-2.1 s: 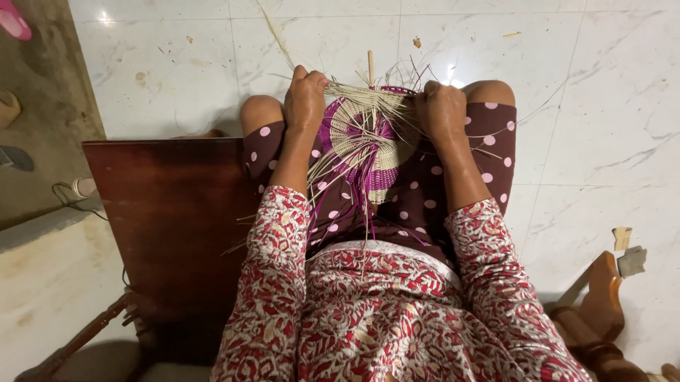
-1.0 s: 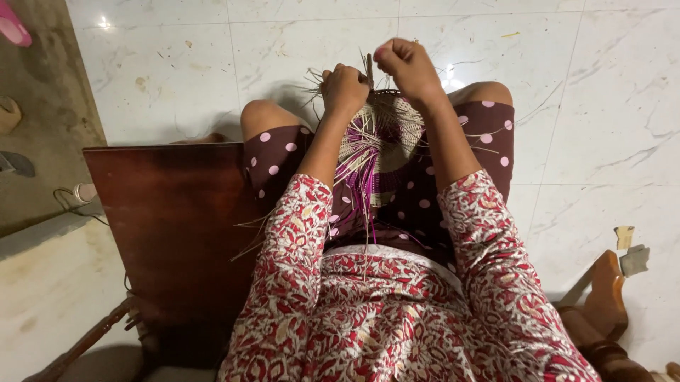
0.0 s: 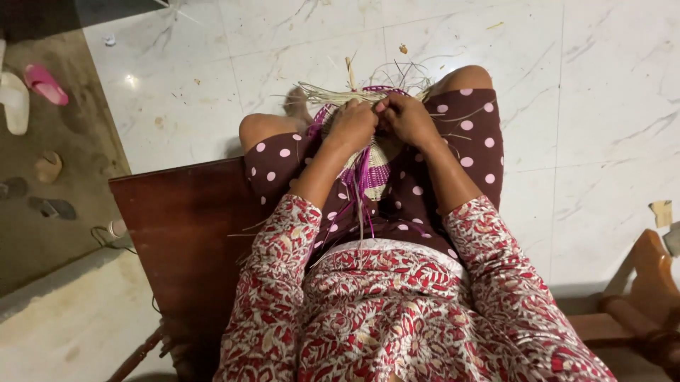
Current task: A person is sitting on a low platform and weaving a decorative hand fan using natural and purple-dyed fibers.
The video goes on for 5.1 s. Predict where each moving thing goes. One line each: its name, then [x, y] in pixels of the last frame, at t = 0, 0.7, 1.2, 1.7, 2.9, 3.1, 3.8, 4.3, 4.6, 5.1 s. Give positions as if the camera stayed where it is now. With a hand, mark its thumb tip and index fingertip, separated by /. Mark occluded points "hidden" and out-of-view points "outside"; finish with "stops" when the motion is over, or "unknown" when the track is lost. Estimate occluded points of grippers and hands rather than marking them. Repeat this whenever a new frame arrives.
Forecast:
left hand: [374, 130]/[374, 128] [359, 122]/[359, 131] [308, 91]/[308, 92] [373, 141]/[371, 142] [369, 146]/[368, 147] [368, 139]/[368, 139] [363, 110]/[363, 110] [359, 143]/[358, 145] [375, 135]/[379, 129] [372, 135]/[374, 132]
right hand: [383, 111]/[378, 108] [371, 137]/[373, 134] [371, 135]/[373, 131] [376, 137]/[374, 130] [371, 137]/[371, 130] [373, 142]/[371, 133] [369, 141]/[371, 136] [370, 142]/[370, 136] [368, 143]/[372, 137] [368, 132]/[371, 141]

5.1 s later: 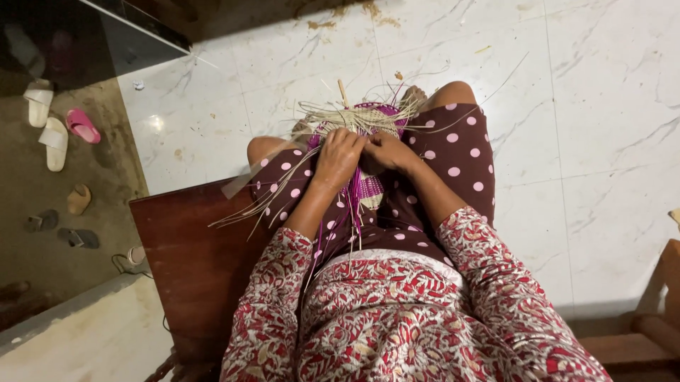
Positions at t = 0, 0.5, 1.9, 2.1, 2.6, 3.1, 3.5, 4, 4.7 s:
left hand: [362, 148]/[363, 145] [336, 125]/[338, 124] [359, 146]/[363, 143] [326, 135]/[330, 129] [373, 160]/[362, 137] [366, 146]/[366, 142] [345, 132]/[350, 130] [370, 150]/[367, 150] [365, 149]/[362, 152]
right hand: [358, 145]/[363, 154] [361, 144]/[362, 147] [384, 138]/[379, 137] [383, 140]/[377, 141] [382, 140]/[376, 141] [382, 142]/[376, 143] [375, 150]/[373, 148] [376, 150]/[370, 147] [370, 154]/[367, 148]

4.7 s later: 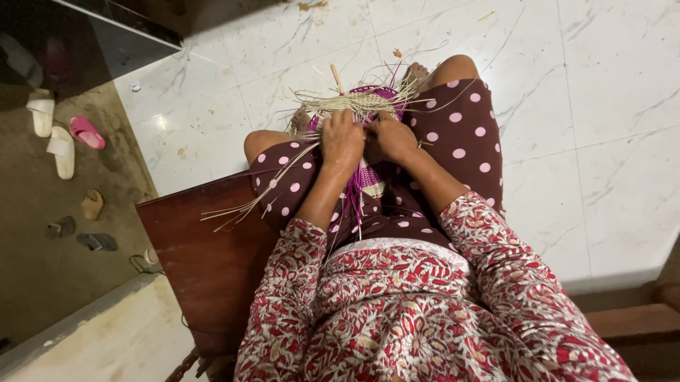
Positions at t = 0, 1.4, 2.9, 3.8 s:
left hand: [361, 135]/[358, 138] [365, 137]/[364, 142] [296, 110]/[297, 109] [344, 90]/[342, 93]

